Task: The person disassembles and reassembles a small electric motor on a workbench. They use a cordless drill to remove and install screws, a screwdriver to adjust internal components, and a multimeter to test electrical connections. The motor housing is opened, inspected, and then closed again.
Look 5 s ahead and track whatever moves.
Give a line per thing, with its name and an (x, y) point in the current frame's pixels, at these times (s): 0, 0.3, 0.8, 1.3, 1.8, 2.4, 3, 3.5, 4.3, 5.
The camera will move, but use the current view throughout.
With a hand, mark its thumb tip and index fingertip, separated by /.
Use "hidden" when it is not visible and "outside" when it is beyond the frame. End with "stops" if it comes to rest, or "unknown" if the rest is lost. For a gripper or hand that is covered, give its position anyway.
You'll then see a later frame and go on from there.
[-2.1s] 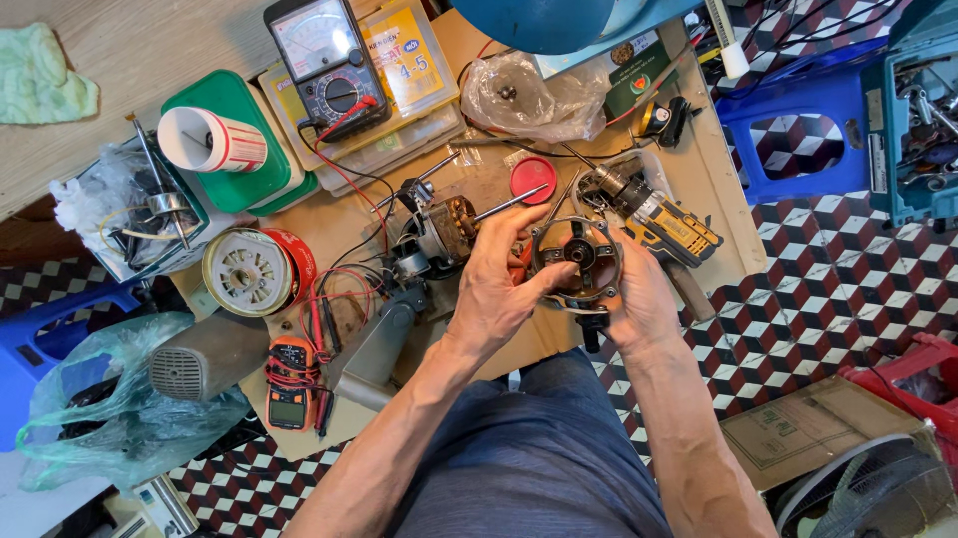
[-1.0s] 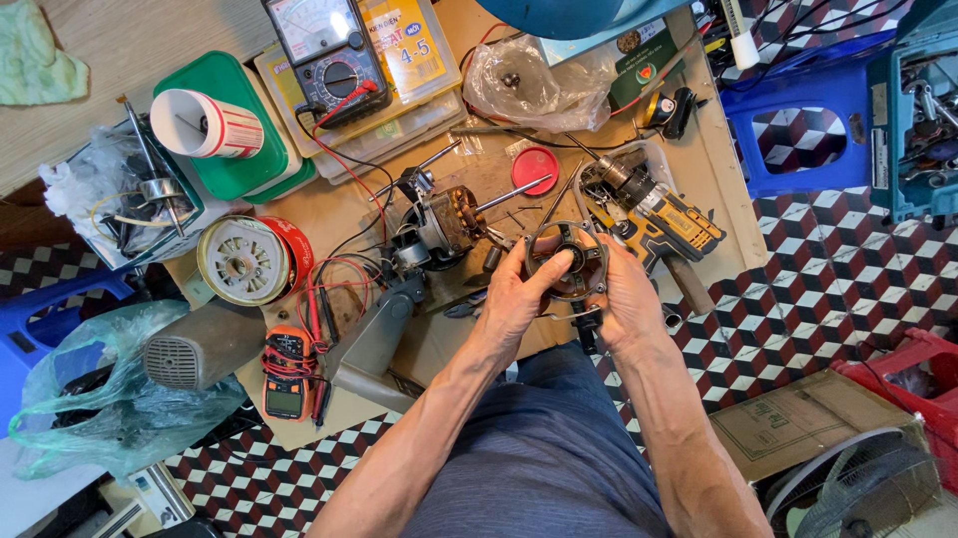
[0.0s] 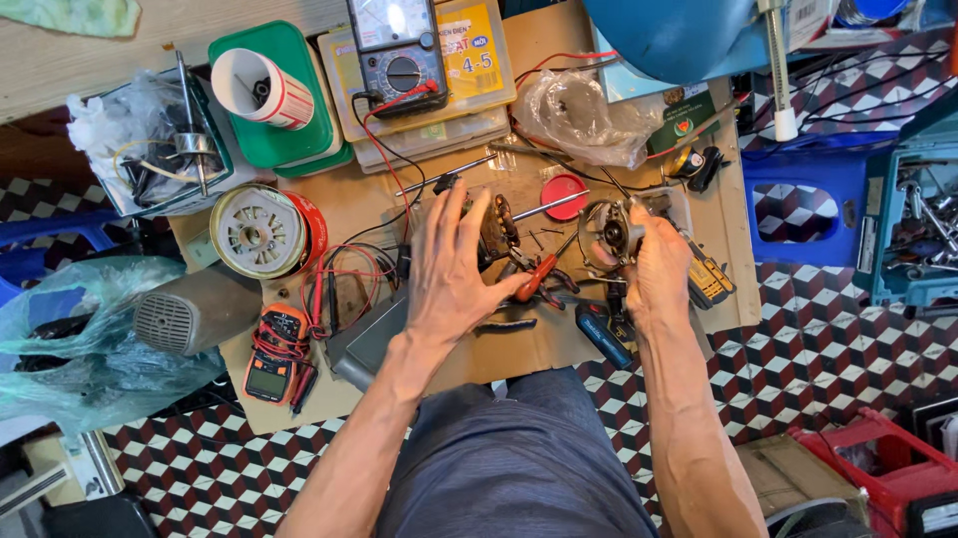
round metal motor end cover: (611, 235) (619, 208) (600, 203) (598, 205) (581, 210) (550, 224) (534, 238) (520, 238) stops
left hand: (517, 278)/(476, 190) (509, 275)/(488, 196) (504, 279)/(487, 199) (503, 278)/(484, 201) (503, 277)/(482, 204) (506, 279)/(483, 207) (506, 281)/(485, 204) stops
right hand: (642, 205)/(629, 220) (652, 177)/(642, 196) (630, 174)/(618, 189) (620, 171)/(616, 197) (602, 183)/(606, 200) (573, 209)/(574, 198) (553, 212)/(546, 213) (542, 226)/(525, 221) (539, 223)/(519, 225) (523, 242)/(521, 220)

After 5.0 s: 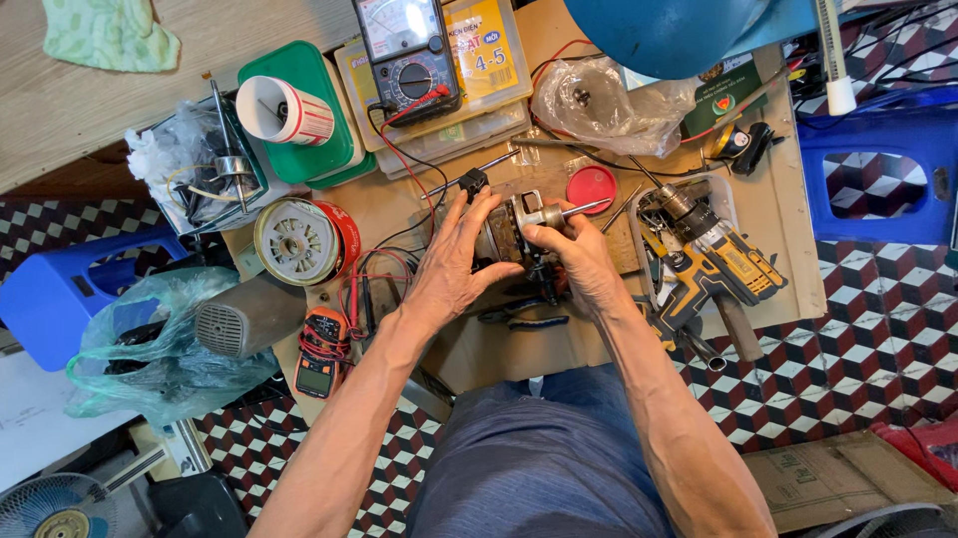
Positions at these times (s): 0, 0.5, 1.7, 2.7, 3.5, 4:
right hand: (532, 231)/(534, 207) (527, 240)/(532, 203) (539, 218)/(530, 218) stops

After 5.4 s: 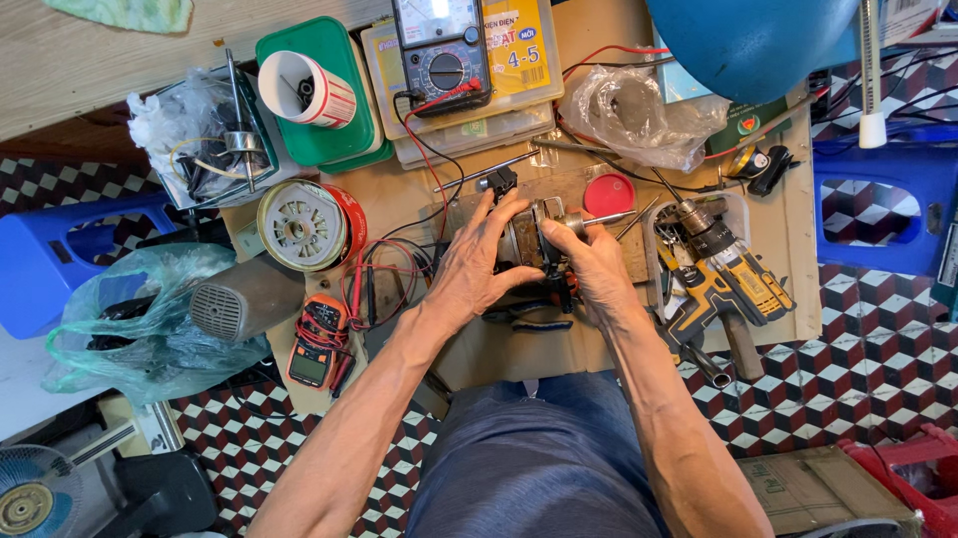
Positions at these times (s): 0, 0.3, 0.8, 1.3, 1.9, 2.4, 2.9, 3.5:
round metal motor end cover: (551, 230) (549, 231) (549, 235) (551, 233) (549, 230) (543, 239) (534, 268) (535, 266)
electric fan motor body with shaft: (518, 238) (516, 238) (516, 239) (517, 238) (515, 239) (508, 249) (501, 270) (507, 274)
left hand: (538, 281)/(521, 203) (537, 281)/(520, 202) (537, 283)/(520, 206) (538, 283)/(521, 205) (537, 280)/(522, 200) (482, 274)/(433, 217) (446, 294)/(453, 270) (464, 305)/(489, 285)
right hand: (551, 226)/(549, 228) (550, 229)/(547, 227) (550, 229)/(544, 228) (550, 235)/(548, 221) (546, 233)/(548, 205) (555, 241)/(560, 223) (476, 291)/(553, 240) (500, 291)/(545, 234)

